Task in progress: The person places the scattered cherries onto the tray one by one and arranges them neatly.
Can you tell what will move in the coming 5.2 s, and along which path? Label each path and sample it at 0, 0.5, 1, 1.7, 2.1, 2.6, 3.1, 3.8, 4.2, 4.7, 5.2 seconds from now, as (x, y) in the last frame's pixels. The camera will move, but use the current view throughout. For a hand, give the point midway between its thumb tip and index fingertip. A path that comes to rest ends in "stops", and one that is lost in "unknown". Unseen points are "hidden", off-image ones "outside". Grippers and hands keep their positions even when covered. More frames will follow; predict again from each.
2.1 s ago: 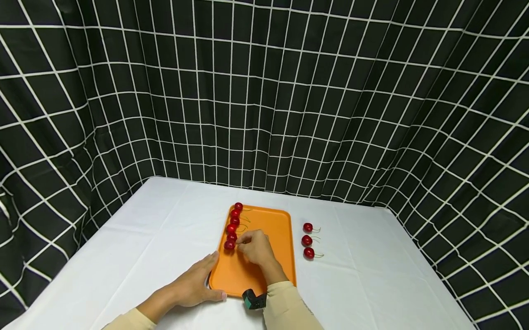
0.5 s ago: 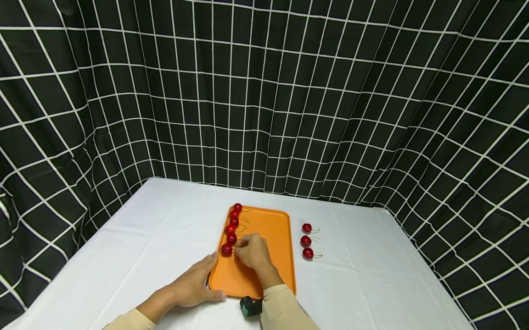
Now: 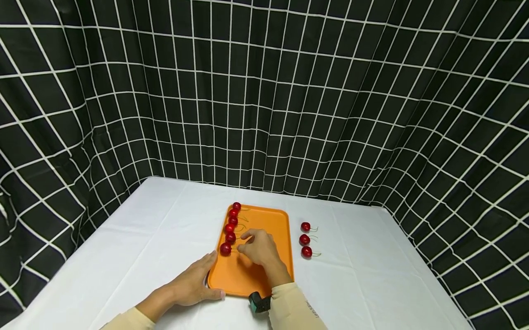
red cherry with stem: (307, 251) (307, 251) (307, 251) (307, 251) (307, 251) (307, 251) (306, 252) (311, 238) (313, 226) (297, 223) (270, 225)
right hand: (245, 244) (268, 220) (306, 208) (323, 224) (322, 238) (318, 251) (318, 255) (324, 241) (328, 230) (313, 227) (285, 227)

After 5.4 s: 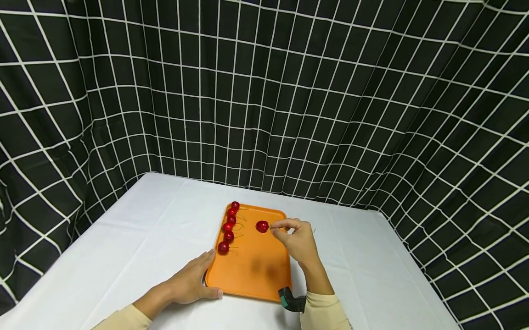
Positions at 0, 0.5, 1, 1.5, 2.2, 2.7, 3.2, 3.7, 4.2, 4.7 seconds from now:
red cherry with stem: (262, 226) (241, 231) (230, 241) (225, 248) (221, 254) stops
right hand: (276, 229) (253, 233) (243, 245) (238, 253) (234, 258) (240, 255) (259, 235) (283, 215) (308, 210) (315, 221)

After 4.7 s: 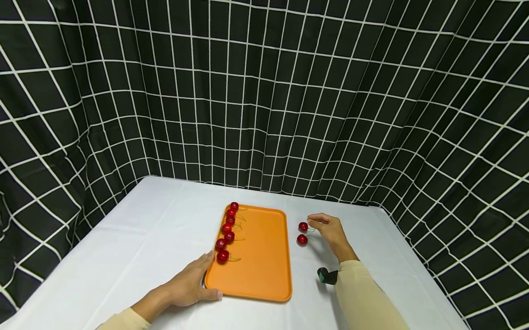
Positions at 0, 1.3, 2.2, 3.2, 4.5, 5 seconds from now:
red cherry with stem: (302, 239) (303, 237) (304, 216) (256, 228) (220, 261) (218, 267)
right hand: (313, 219) (317, 235) (318, 218) (271, 227) (233, 259) (231, 263)

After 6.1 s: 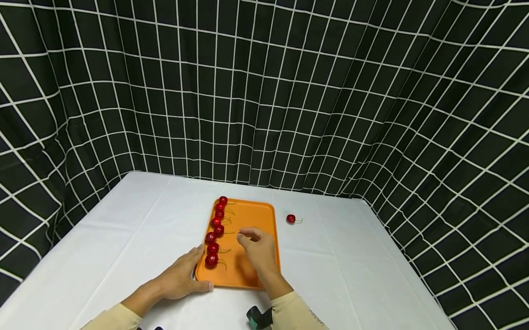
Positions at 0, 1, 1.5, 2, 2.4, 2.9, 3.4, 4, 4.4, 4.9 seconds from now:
red cherry with stem: (291, 219) (291, 219) (291, 219) (291, 219) (291, 219) (291, 219) (292, 218) (296, 212) (292, 207) (274, 207)
right hand: (242, 234) (293, 196) (309, 192) (308, 203) (308, 213) (304, 221) (303, 223) (306, 217) (304, 211) (288, 210)

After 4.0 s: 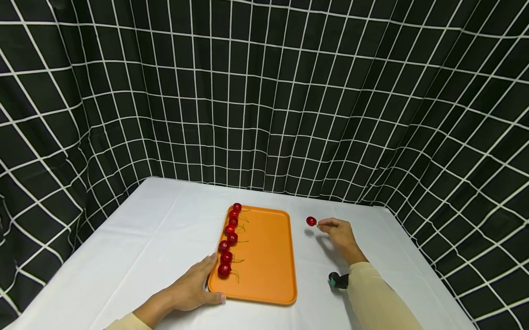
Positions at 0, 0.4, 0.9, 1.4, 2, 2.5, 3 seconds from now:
red cherry with stem: (312, 221) (307, 216) (288, 216) (261, 235) (234, 260) (220, 279) (219, 287)
right hand: (323, 225) (321, 219) (303, 219) (279, 235) (251, 259) (237, 276) (235, 283)

